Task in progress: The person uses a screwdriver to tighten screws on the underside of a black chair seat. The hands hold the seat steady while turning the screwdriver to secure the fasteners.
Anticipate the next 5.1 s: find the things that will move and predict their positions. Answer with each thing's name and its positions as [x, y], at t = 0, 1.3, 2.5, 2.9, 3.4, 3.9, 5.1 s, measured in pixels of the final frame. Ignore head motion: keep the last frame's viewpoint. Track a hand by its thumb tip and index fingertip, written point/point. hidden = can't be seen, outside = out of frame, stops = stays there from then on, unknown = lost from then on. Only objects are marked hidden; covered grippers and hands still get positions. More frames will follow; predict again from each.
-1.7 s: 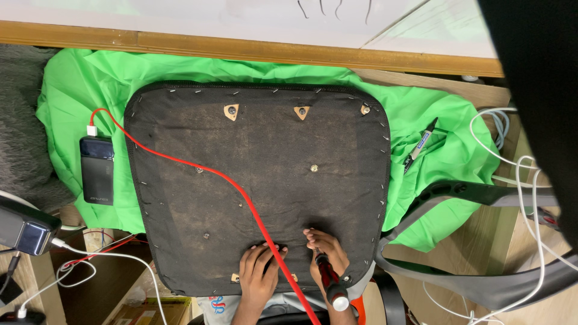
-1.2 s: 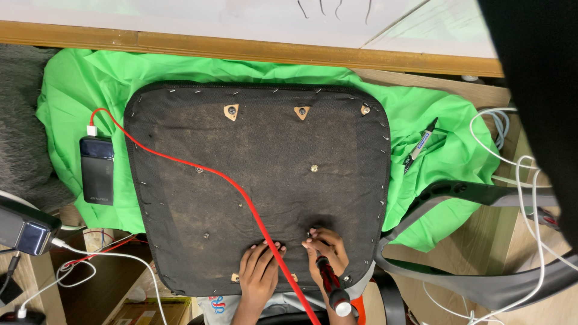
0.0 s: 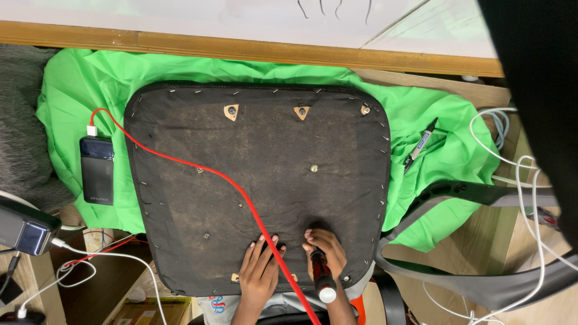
red and black screwdriver: [321, 266] [332, 267] [331, 267] [337, 269] [340, 259] [333, 271] [319, 269]
left hand: [279, 256]/[281, 249] [280, 255]/[282, 247] [277, 254]/[278, 247] [277, 254]/[277, 247] [274, 250]/[276, 240] [273, 247]/[278, 237] [287, 251]/[279, 230]

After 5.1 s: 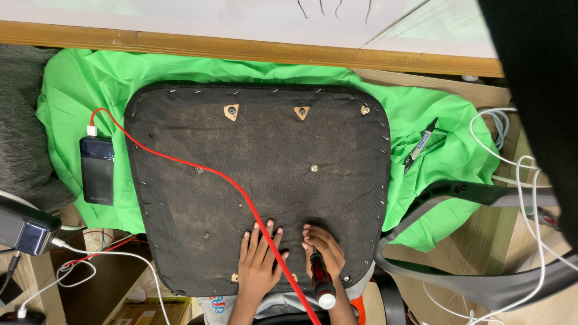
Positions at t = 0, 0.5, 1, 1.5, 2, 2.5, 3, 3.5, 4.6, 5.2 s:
red and black screwdriver: [319, 269] [323, 265] [350, 257] [336, 269] [319, 267] [331, 266] [320, 278] [328, 272] [350, 259] [340, 263]

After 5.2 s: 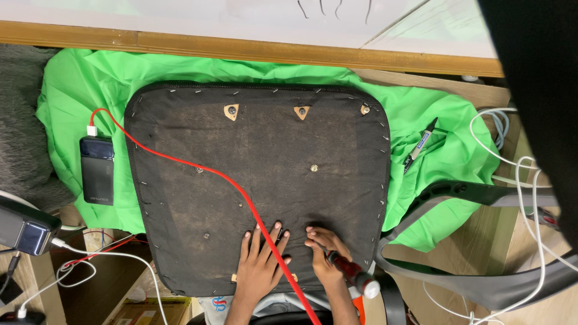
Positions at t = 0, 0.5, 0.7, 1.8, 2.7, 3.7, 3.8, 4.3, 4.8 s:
red and black screwdriver: [340, 263] [329, 270] [335, 264] [344, 266] [332, 283] [326, 267] [332, 271] [330, 263] [341, 250]

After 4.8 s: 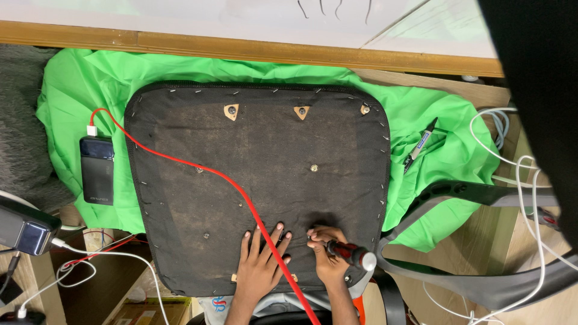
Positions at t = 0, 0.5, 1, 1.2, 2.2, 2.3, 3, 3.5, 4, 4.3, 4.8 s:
red and black screwdriver: [340, 250] [339, 263] [335, 273] [329, 269] [339, 259] [348, 247] [325, 276] [319, 271] [323, 281] [330, 278] [328, 278]

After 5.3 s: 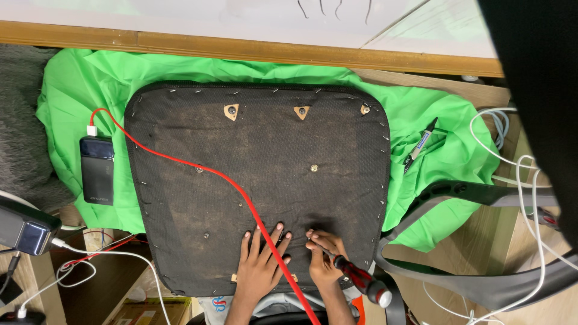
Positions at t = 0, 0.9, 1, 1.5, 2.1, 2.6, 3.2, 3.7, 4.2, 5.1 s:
red and black screwdriver: [348, 268] [348, 267] [342, 266] [331, 278] [323, 264] [342, 272] [332, 263] [333, 269] [322, 281] [322, 273]

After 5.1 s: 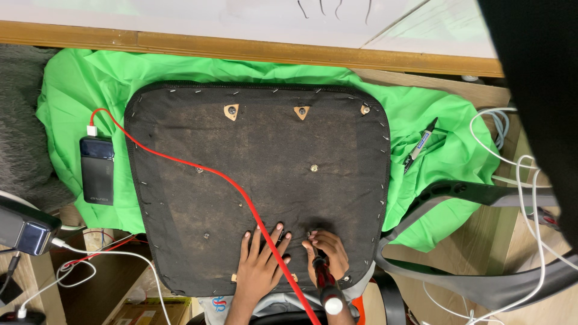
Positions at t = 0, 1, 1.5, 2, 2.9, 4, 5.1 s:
red and black screwdriver: [322, 273] [339, 275] [333, 281] [322, 278] [330, 278] [312, 281] [340, 267]

